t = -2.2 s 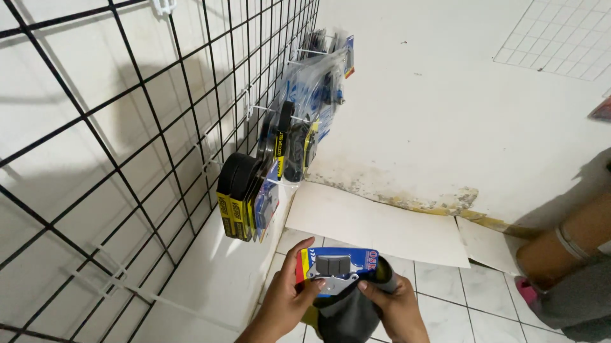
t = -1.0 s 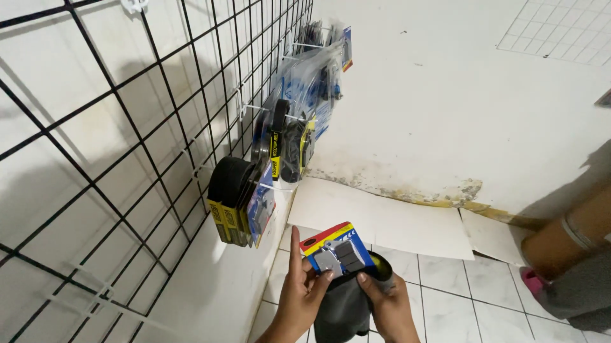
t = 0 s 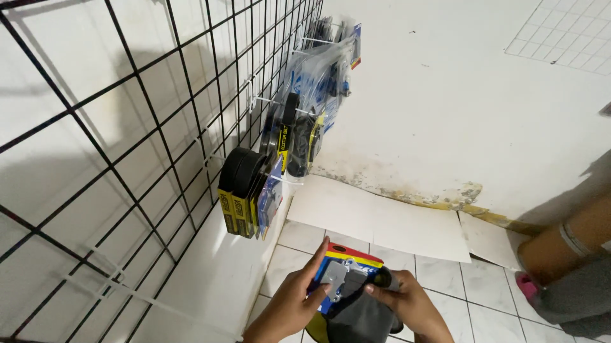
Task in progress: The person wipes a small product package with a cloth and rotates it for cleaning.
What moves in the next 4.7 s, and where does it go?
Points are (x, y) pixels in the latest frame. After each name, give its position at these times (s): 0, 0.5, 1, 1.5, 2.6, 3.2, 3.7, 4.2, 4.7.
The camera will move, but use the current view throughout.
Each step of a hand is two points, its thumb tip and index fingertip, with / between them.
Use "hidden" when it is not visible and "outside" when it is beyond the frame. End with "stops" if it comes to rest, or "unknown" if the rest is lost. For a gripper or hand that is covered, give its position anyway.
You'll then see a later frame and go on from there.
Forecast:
blue brake pad package: (342, 276) (342, 273) (344, 283) (338, 279) (327, 301) (332, 298) (330, 295) (335, 296) (338, 283)
left hand: (330, 287)/(326, 236) (328, 287)/(325, 239) (331, 302)/(335, 252) (328, 290)/(336, 262) (335, 313)/(352, 286) (336, 313)/(339, 251) (338, 304)/(326, 244) (339, 309)/(336, 250) (332, 284)/(309, 235)
right hand: (367, 289)/(369, 293) (369, 279)/(365, 276) (376, 281)/(368, 272) (369, 278)/(367, 268) (365, 282)/(361, 284) (368, 273)/(363, 277) (372, 276)/(368, 280) (378, 271)/(372, 286) (377, 279)/(373, 280)

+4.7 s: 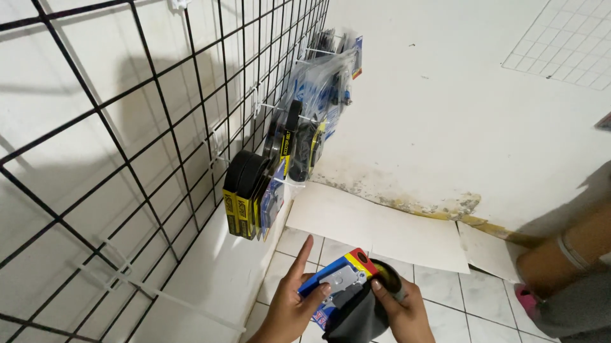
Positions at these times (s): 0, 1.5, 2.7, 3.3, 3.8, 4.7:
blue brake pad package: (337, 284) (341, 253) (343, 255) (350, 265) (350, 268) (348, 275)
gray and yellow cloth: (363, 311) (353, 282) (351, 295) (357, 296) (361, 290) (364, 289)
left hand: (331, 284)/(310, 237) (325, 275)/(330, 251) (324, 284)/(329, 261) (330, 295)/(337, 272) (331, 299)/(336, 273) (333, 307)/(342, 281)
right hand: (375, 282)/(371, 283) (333, 305)/(356, 265) (332, 313)/(363, 273) (341, 317)/(374, 260) (346, 313)/(378, 259) (350, 301)/(379, 257)

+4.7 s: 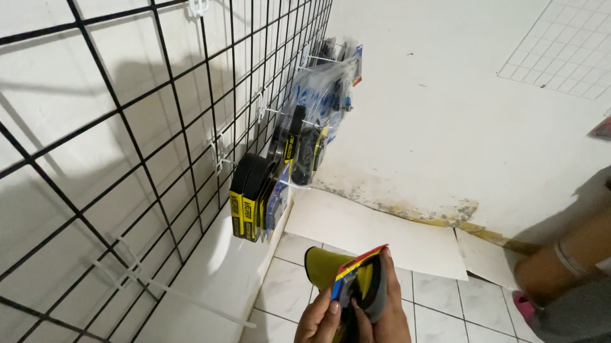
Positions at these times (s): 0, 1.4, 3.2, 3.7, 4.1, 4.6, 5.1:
blue brake pad package: (351, 276) (354, 271) (349, 262) (352, 282) (357, 279) (351, 275) (349, 270)
gray and yellow cloth: (367, 291) (367, 290) (357, 279) (368, 280) (371, 284) (369, 283) (365, 282)
left hand: (336, 308)/(344, 283) (339, 297)/(347, 272) (327, 298)/(335, 268) unknown
right hand: (353, 303)/(382, 258) (349, 302)/(363, 269) (334, 294)/(350, 262) (355, 284)/(358, 267) (363, 287)/(368, 289) (355, 290)/(371, 288) (346, 302)/(363, 282)

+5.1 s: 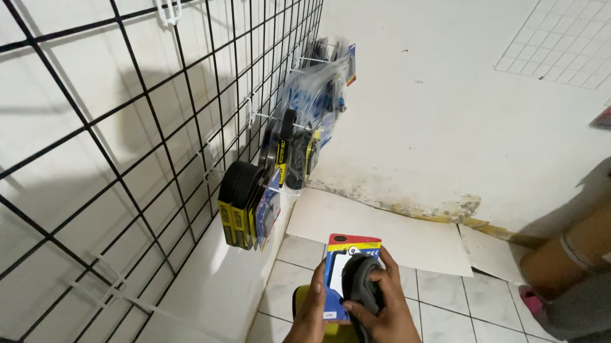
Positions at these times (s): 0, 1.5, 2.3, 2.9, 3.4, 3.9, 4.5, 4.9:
blue brake pad package: (346, 274) (346, 276) (350, 274) (351, 288) (351, 289) (343, 274) (345, 277) (337, 265)
gray and yellow cloth: (363, 286) (363, 288) (372, 284) (380, 286) (381, 292) (371, 301) (367, 307) (356, 303)
left hand: (319, 282)/(330, 259) (340, 303)/(332, 269) (344, 305)/(340, 272) (347, 312)/(341, 280) (345, 310)/(345, 278) (329, 293)/(327, 259) (331, 293)/(329, 260) (326, 285)/(321, 254)
right hand: (344, 307)/(361, 286) (355, 301)/(358, 282) (360, 296)/(374, 258) (371, 285)/(380, 257) (378, 278)/(379, 259) (368, 291)/(378, 263) (373, 288)/(365, 270) (353, 309)/(353, 282)

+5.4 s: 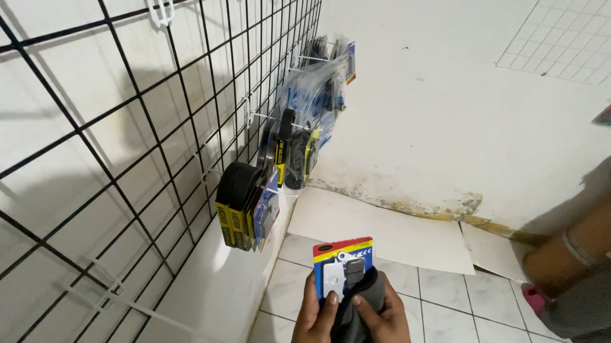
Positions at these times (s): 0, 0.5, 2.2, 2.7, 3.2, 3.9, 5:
blue brake pad package: (342, 272) (345, 268) (359, 265) (358, 261) (357, 258) (327, 259) (343, 259)
gray and yellow cloth: (361, 305) (360, 312) (341, 289) (343, 285) (339, 284) (333, 297) (342, 292)
left hand: (335, 298)/(331, 267) (333, 287)/(319, 250) (308, 283)/(343, 255) unknown
right hand: (354, 301)/(356, 279) (371, 292)/(365, 282) (322, 314)/(336, 280) (332, 305)/(340, 274) (325, 311)/(334, 273) (328, 300)/(327, 291) (327, 304)/(326, 303)

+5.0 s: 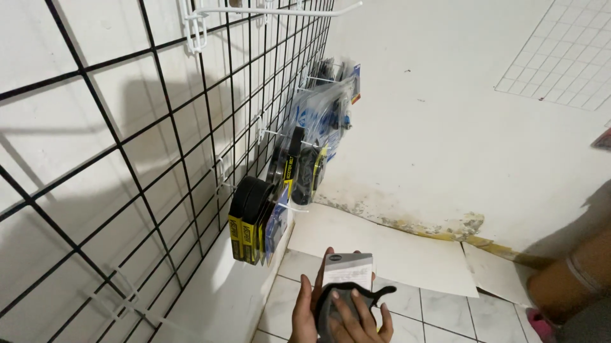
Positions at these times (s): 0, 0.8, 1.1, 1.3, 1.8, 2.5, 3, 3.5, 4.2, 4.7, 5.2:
blue brake pad package: (348, 274) (343, 274) (345, 277) (353, 274) (338, 291) (365, 292) (344, 329) (327, 281) (345, 278) (351, 266) (348, 259)
gray and yellow cloth: (346, 309) (343, 312) (347, 316) (345, 308) (359, 292) (367, 333) (384, 329) (413, 330) (351, 303) (350, 297) (345, 295)
left hand: (303, 277)/(334, 252) (288, 270)/(329, 246) (287, 272)/(331, 247) (295, 279)/(339, 256) (344, 319)/(335, 270) (336, 305)/(339, 271) (328, 315)/(354, 321) (306, 280)/(334, 269) (319, 301)/(352, 301) (309, 297)/(346, 293) (299, 289)/(338, 288)
right hand: (330, 320)/(329, 320) (326, 328)/(325, 327) (329, 332)/(327, 332) (324, 334)/(326, 318) (352, 300)/(355, 266) (395, 302)/(394, 290) (382, 342)/(385, 341) outside/(424, 313) (329, 339)/(353, 295) (324, 333)/(334, 299) (323, 329)/(330, 299)

